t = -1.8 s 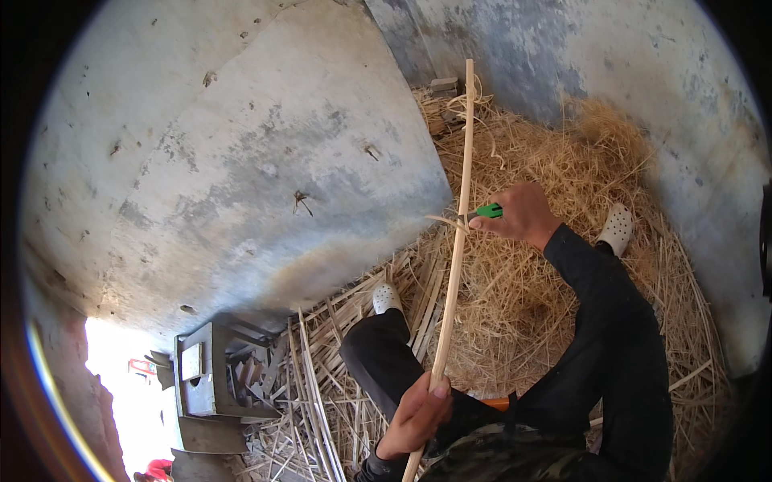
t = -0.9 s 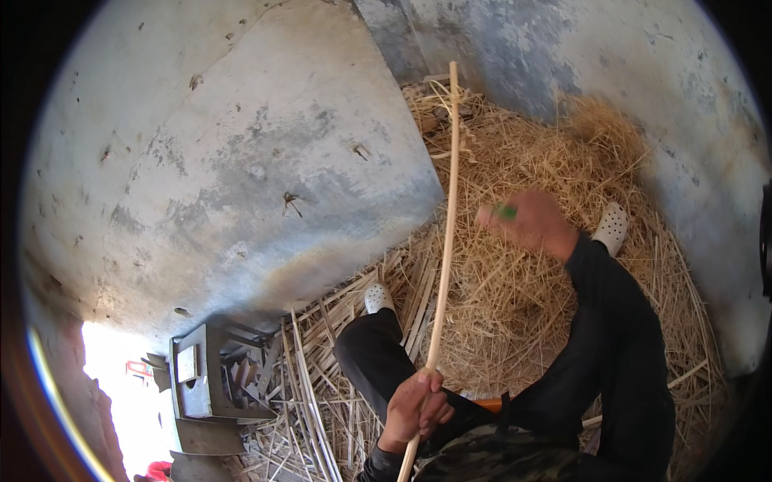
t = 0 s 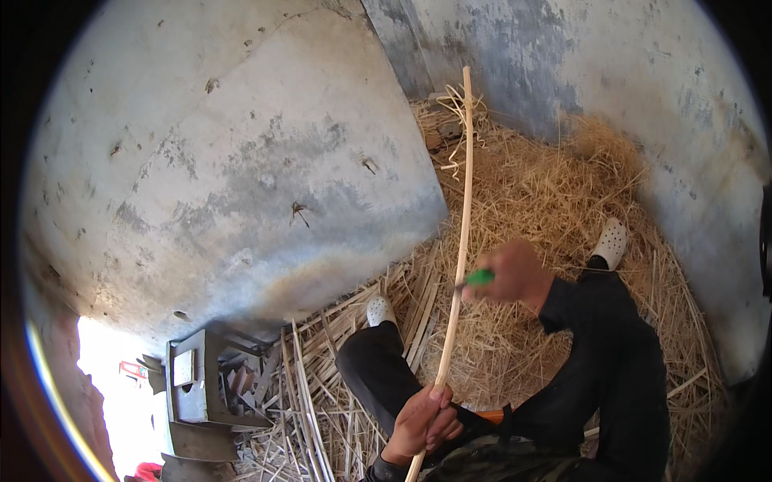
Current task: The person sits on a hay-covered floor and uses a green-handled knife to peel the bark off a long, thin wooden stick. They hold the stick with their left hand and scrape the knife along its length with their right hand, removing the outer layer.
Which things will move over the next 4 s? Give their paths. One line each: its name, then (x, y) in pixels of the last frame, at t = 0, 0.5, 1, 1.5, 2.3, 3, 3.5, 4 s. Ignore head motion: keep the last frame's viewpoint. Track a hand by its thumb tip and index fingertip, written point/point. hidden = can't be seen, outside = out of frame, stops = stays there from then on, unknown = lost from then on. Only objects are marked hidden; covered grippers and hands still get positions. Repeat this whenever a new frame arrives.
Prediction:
long thin wooden stick: (460, 275) (504, 283) (455, 280) (446, 278) (445, 282) (506, 296) (450, 281) (458, 280)
green-handled knife: (476, 278) (544, 157) (514, 219) (467, 298) (470, 263) (477, 284) (482, 298) (477, 280)
left hand: (434, 387)/(443, 404) (457, 408)/(463, 426) (440, 380)/(452, 386) (433, 375)/(446, 386) (432, 376)/(444, 389) (471, 404)/(476, 419) (437, 369)/(457, 361) (439, 381)/(460, 377)
right hand: (465, 286)/(501, 273) (526, 156)/(549, 176) (504, 207)/(524, 237) (457, 314)/(492, 297) (456, 286)/(487, 271) (534, 154)/(560, 177) (472, 306)/(506, 295) (460, 303)/(497, 284)

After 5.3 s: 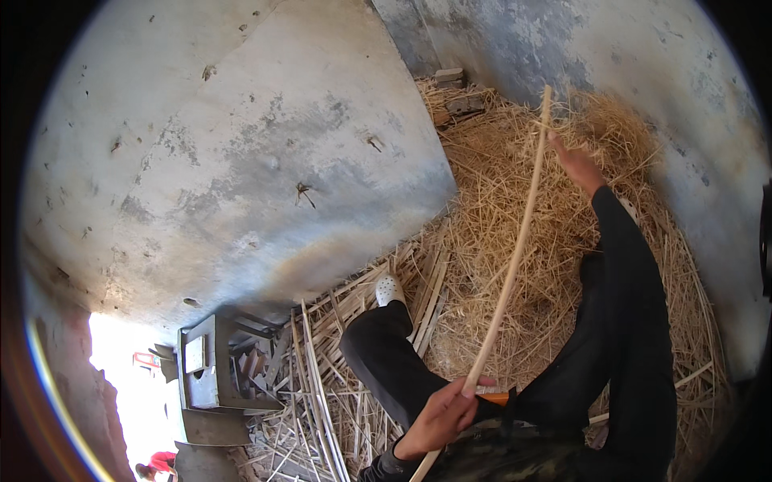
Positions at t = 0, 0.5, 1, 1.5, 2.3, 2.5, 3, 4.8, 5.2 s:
long thin wooden stick: (508, 287) (456, 264) (453, 264) (447, 267) (460, 268) (514, 286) (458, 261) (480, 272) (510, 280)
green-handled knife: hidden (481, 270) (471, 275) (475, 226) (494, 175) (497, 186) (506, 220) (513, 188) (500, 212)
left hand: (467, 382)/(487, 377) (435, 354)/(457, 339) (433, 361)/(453, 343) (433, 364)/(451, 347) (446, 377)/(464, 360) (463, 404)/(482, 391) (431, 360)/(459, 349) (449, 376)/(476, 368) (458, 393)/(482, 381)
right hand: (546, 140)/(571, 168) (466, 303)/(508, 279) (458, 290)/(501, 271) (460, 247)/(503, 243) (491, 169)/(523, 181) (564, 128)/(579, 158) (492, 229)/(526, 232) (498, 200)/(532, 201) (572, 130)/(593, 159)

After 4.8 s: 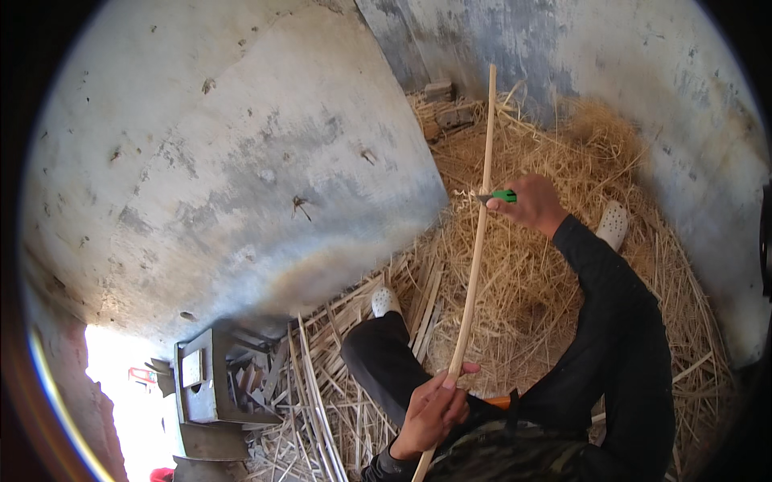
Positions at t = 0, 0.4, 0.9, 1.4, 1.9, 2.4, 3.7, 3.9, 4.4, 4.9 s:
long thin wooden stick: (474, 275) (503, 282) (450, 281) (440, 285) (440, 287) (458, 290) (438, 286) (443, 283) (441, 284) (501, 295)
green-handled knife: (502, 195) (491, 218) (475, 248) (457, 314) (458, 302) (493, 215) (464, 267) (462, 289) (471, 243) (557, 150)
left hand: (449, 376)/(475, 368) (458, 392)/(482, 381) (435, 370)/(447, 351) (436, 369)/(425, 347) (439, 369)/(428, 347) (445, 385)/(435, 362) (433, 370)/(435, 350) (436, 371)/(436, 349) (436, 374)/(437, 354) (462, 401)/(469, 381)
right hand: (488, 207)/(521, 207) (557, 138)/(578, 164) (458, 281)/(498, 271) (447, 324)/(489, 304) (451, 312)/(490, 289) (482, 224)/(519, 225) (448, 295)/(492, 280) (450, 301)/(492, 285) (459, 262)/(500, 253) (536, 150)/(564, 168)

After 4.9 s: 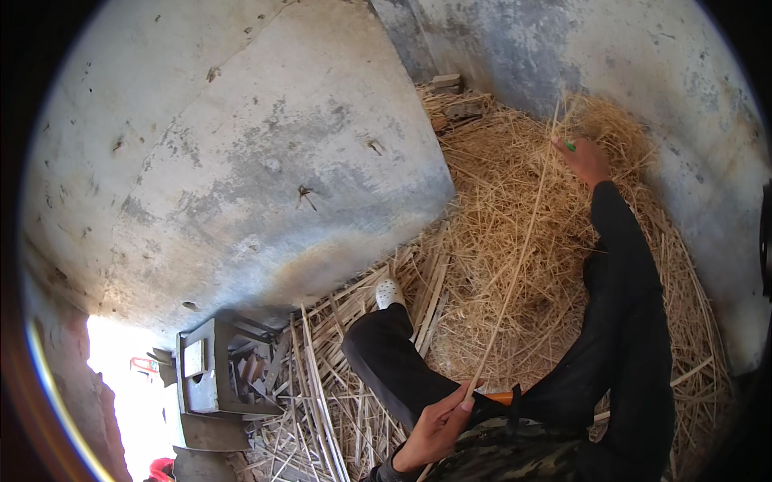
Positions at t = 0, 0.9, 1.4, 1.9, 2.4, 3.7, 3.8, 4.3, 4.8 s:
long thin wooden stick: (510, 292) (452, 276) (457, 276) (515, 288) (456, 270) (484, 288) (499, 294) (474, 288) (454, 272)
green-handled knife: (569, 146) (480, 246) (465, 296) (572, 144) (488, 242) (517, 166) (540, 148) (529, 166) (472, 284)
left hand: (467, 398)/(475, 377) (436, 370)/(447, 351) (440, 376)/(451, 357) (466, 400)/(478, 382) (432, 374)/(453, 355) (460, 406)/(469, 383) (466, 412)/(475, 391) (446, 393)/(463, 374) (434, 380)/(456, 360)
right hand: (548, 145)/(576, 164) (466, 271)/(505, 262) (461, 293)/(502, 281) (549, 140)/(576, 162) (470, 274)/(512, 264) (502, 170)/(537, 184) (520, 147)/(551, 168) (508, 169)/(544, 187) (466, 302)/(504, 280)

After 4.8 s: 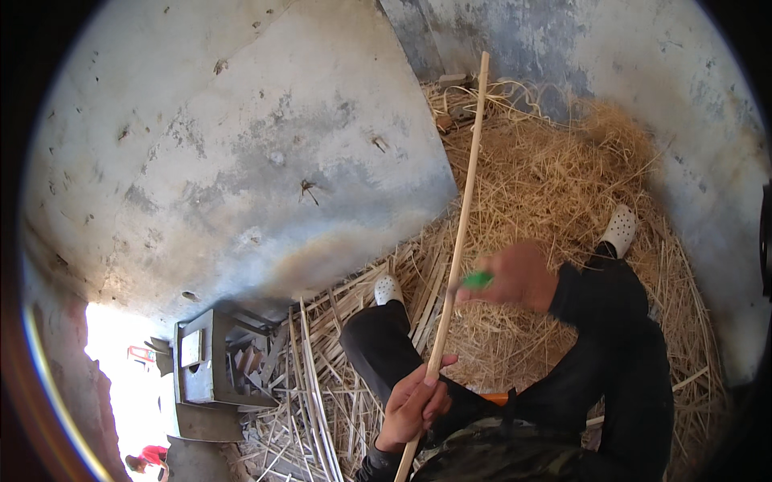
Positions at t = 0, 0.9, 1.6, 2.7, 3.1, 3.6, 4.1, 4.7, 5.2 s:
long thin wooden stick: (455, 268) (466, 268) (476, 260) (467, 264) (461, 260) (469, 261) (499, 271) (464, 265) (478, 265)
green-handled knife: (473, 281) (484, 260) (513, 176) (497, 225) (475, 273) (490, 244) (552, 159) (474, 294) (506, 205)
left hand: (431, 374)/(453, 356) (439, 373)/(461, 359) (449, 384)/(468, 369) (440, 368)/(466, 356) (437, 369)/(462, 357) (442, 378)/(467, 366) (454, 388)/(476, 377) (440, 369)/(455, 348) (446, 375)/(460, 353)
right hand: (465, 298)/(505, 278) (462, 297)/(503, 272) (503, 182)/(535, 190) (482, 253)/(519, 248) (468, 277)/(499, 266) (484, 256)/(509, 246) (530, 160)/(557, 179) (468, 298)/(503, 282) (487, 240)/(525, 243)

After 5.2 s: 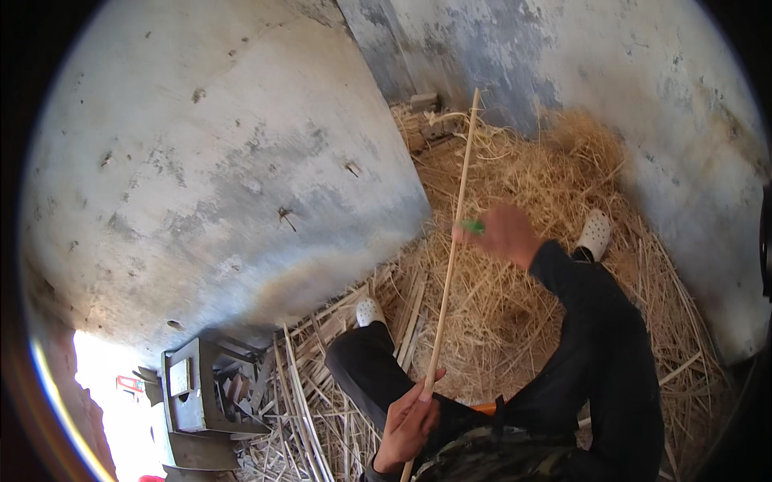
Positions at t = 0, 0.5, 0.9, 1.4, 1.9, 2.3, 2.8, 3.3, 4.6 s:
long thin wooden stick: (448, 286) (432, 284) (450, 286) (472, 290) (431, 286) (432, 285) (425, 301) (435, 301) (440, 298)
green-handled knife: (472, 225) (461, 248) (480, 213) (507, 168) (456, 317) (448, 299) (446, 286) (453, 281) (455, 318)
left hand: (426, 392)/(439, 371) (422, 392)/(436, 372) (428, 402)/(446, 382) (442, 414)/(460, 398) (413, 391)/(428, 370) (415, 389)/(426, 368) (420, 393)/(420, 370) (423, 396)/(423, 373) (421, 390)/(437, 371)
right hand: (454, 261)/(493, 260) (453, 255)/(488, 253) (465, 226)/(499, 233) (494, 170)/(523, 183) (447, 321)/(474, 302) (438, 302)/(480, 285) (435, 311)/(477, 295) (441, 299)/(477, 288) (449, 320)/(485, 301)

